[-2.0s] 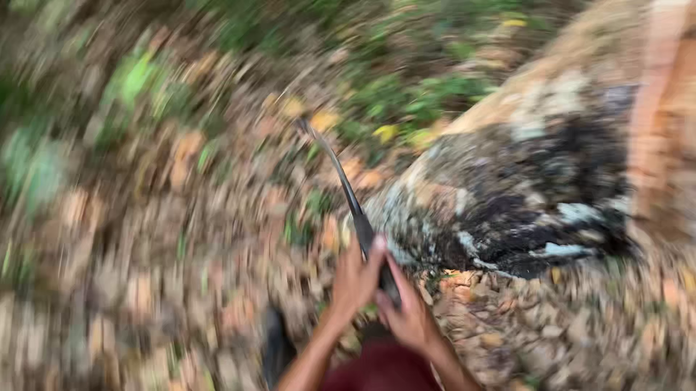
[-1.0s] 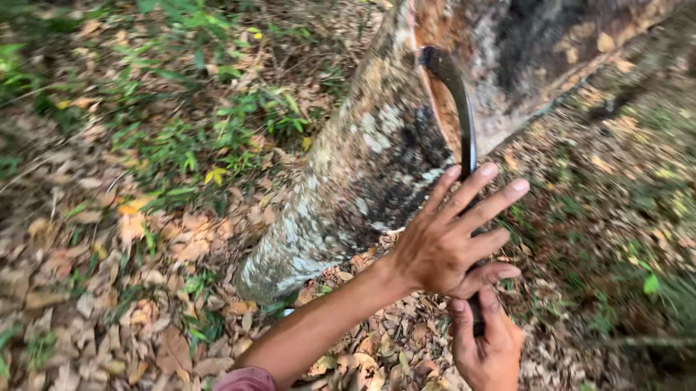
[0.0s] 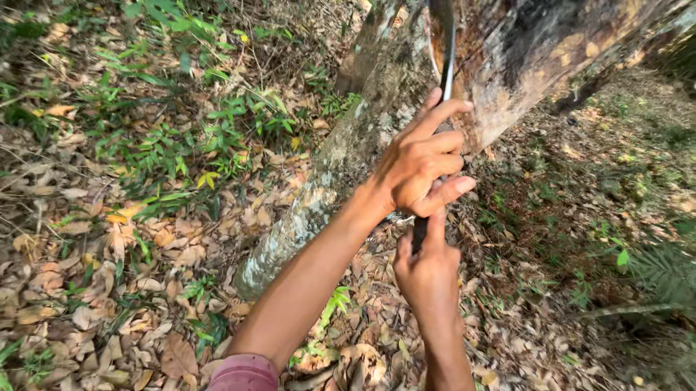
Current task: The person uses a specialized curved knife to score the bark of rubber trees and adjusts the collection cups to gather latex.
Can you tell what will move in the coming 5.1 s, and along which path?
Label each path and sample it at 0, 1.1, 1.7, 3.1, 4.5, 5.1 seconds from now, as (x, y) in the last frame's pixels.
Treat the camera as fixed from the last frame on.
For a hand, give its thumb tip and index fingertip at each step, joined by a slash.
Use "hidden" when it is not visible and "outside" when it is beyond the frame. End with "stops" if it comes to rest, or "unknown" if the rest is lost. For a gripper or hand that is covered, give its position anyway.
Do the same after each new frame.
curved tapping knife with dark handle: (442, 122) (433, 63) (436, 45) (461, 80) (475, 130) (483, 157)
left hand: (470, 183)/(446, 174) (448, 86)/(458, 108) (419, 33)/(440, 79) (471, 92)/(476, 123) (487, 145)/(486, 141) (486, 170)/(488, 167)
right hand: (407, 231)/(437, 193) (406, 185)/(439, 129) (450, 182)/(484, 125) (434, 227)/(501, 173) (482, 283)/(527, 225) (472, 303)/(519, 232)

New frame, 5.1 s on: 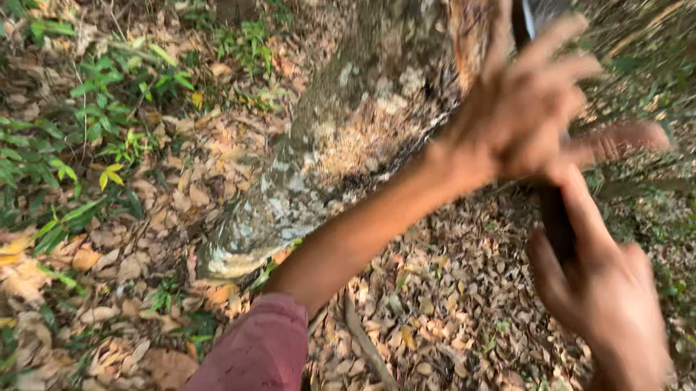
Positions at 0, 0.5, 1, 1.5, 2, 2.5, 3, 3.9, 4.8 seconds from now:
curved tapping knife with dark handle: (541, 114) (512, 104) (553, 128) (534, 123) (550, 136) (527, 110) (506, 101) (507, 117) (486, 117)
left hand: (618, 153)/(547, 124) (586, 131)/(532, 112) (649, 170)/(559, 141) (630, 168)/(550, 147) (652, 183)/(567, 163) (616, 138)/(530, 128) (601, 145)/(525, 128) (562, 130)/(509, 124) (585, 137)/(522, 140)
right hand: (539, 249)/(570, 176) (511, 213)/(537, 153) (562, 253)/(596, 183) (531, 222)/(543, 183) (568, 235)/(574, 181) (526, 209)/(536, 150) (510, 188)/(509, 146) (502, 174)/(508, 142) (495, 171)/(490, 147)

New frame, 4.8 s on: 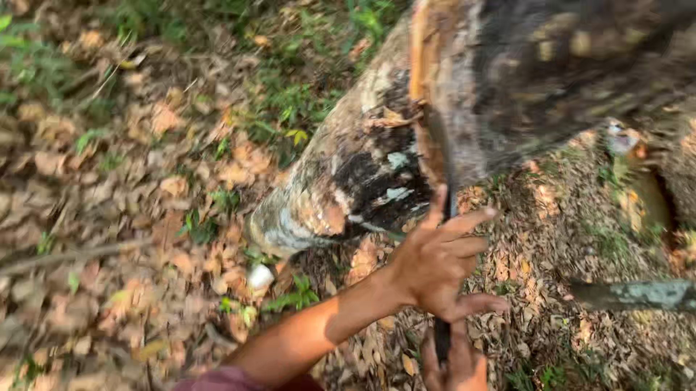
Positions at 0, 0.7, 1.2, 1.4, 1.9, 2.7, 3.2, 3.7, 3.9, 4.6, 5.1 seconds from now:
curved tapping knife with dark handle: (449, 223) (461, 232) (460, 224) (451, 230) (479, 257) (484, 237) (483, 206) (462, 200) (470, 201) (519, 222) (506, 231)
left hand: (500, 313)/(455, 278) (507, 304)/(469, 278) (513, 302)/(479, 280) (507, 294)/(479, 270) (537, 301)/(500, 286) (548, 280)/(504, 268) (568, 256)/(521, 247) (551, 238)/(506, 232) (561, 242)/(512, 235) (562, 219)/(520, 214) (550, 234)/(501, 227)
right hand: (431, 333)/(453, 305) (446, 326)/(446, 321) (467, 313)/(475, 297) (451, 307)/(459, 292) (492, 330)/(498, 288) (499, 302)/(499, 267) (502, 260)/(510, 240) (486, 251)/(484, 225) (484, 243)/(481, 217) (521, 241)/(516, 215) (503, 256)/(507, 227)

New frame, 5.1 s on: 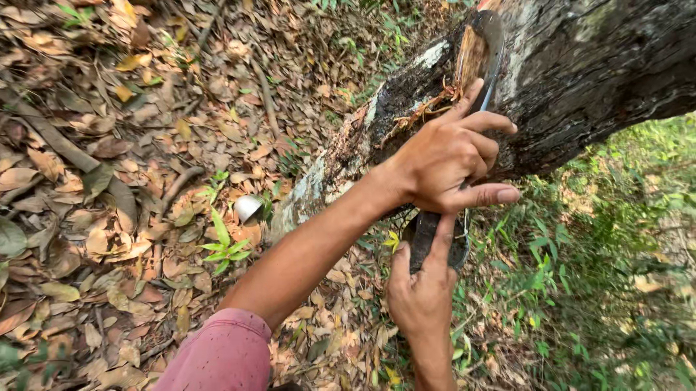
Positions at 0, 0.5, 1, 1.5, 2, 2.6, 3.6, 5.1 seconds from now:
curved tapping knife with dark handle: (465, 136) (474, 155) (477, 185) (488, 226) (483, 194) (481, 215) (483, 233) (493, 206)
left hand: (506, 195)/(457, 188) (516, 216)/(476, 206) (532, 251)/(482, 229) (562, 313)/(494, 283) (540, 271)/(480, 241) (528, 276)/(489, 259) (549, 303)/(508, 278) (568, 257)/(519, 235)
right hand: (404, 246)/(460, 203) (433, 281)/(473, 239) (443, 300)/(476, 257) (467, 332)/(497, 289) (444, 292)/(482, 247) (459, 324)/(485, 295) (480, 331)/(490, 304) (496, 268)/(509, 239)

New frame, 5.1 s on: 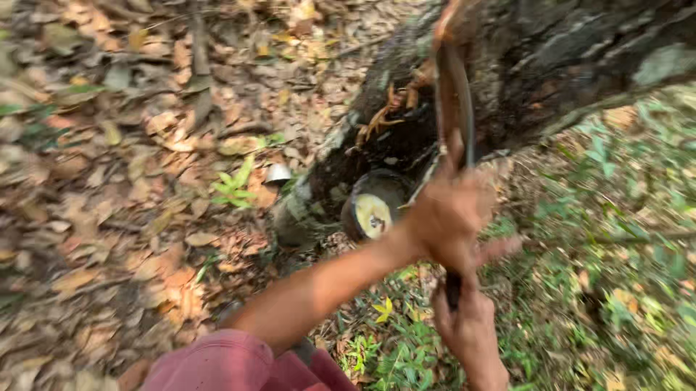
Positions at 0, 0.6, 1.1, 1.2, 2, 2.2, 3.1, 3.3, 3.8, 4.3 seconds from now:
curved tapping knife with dark handle: (463, 168) (474, 187) (480, 207) (475, 203) (483, 252) (481, 237) (515, 292) (525, 298) (529, 279) (561, 257)
thin strip of shaved bark: (388, 106) (388, 106) (388, 106) (388, 106) (388, 106) (388, 106) (388, 106) (380, 113) (357, 133) (331, 155)
left hand: (520, 246)/(478, 222) (542, 271)/(497, 236) (547, 276)/(500, 251) (542, 267)/(500, 244) (551, 321)/(510, 295) (542, 311)/(501, 288) (578, 365)/(546, 339) (473, 225)/(459, 201) (416, 223)/(404, 223) (369, 94)/(379, 88)
right hand: (439, 291)/(473, 251) (468, 293)/(482, 261) (477, 308)/(490, 271) (479, 303)/(497, 264) (481, 342)/(495, 308) (476, 344)/(491, 311) outside/(536, 355) outside/(527, 368) (461, 359)/(490, 332) (436, 309)/(454, 295)

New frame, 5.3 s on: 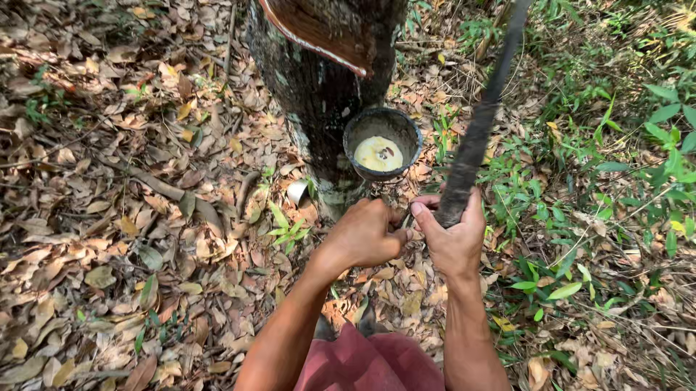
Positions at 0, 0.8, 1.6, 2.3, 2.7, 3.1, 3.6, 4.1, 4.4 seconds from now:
curved tapping knife with dark handle: (484, 109) (640, 135) (466, 46) (416, 150) (380, 169) (376, 151) (380, 167) (386, 178) (377, 140)
small metal latex spout: (406, 218) (161, 184) (377, 114) (371, 108) (368, 111) stops
left hand: (406, 236)/(393, 238) (176, 187)/(186, 186) (386, 106)/(380, 113) (383, 98)/(377, 108) stops
right hand: (417, 206)/(445, 187) (534, 164)/(567, 157) (406, 132)/(425, 119) (383, 182)/(373, 170) (347, 167)/(337, 155) (350, 165)/(336, 157) (354, 165)/(340, 158) (352, 164)/(334, 158) (352, 161)/(340, 154)

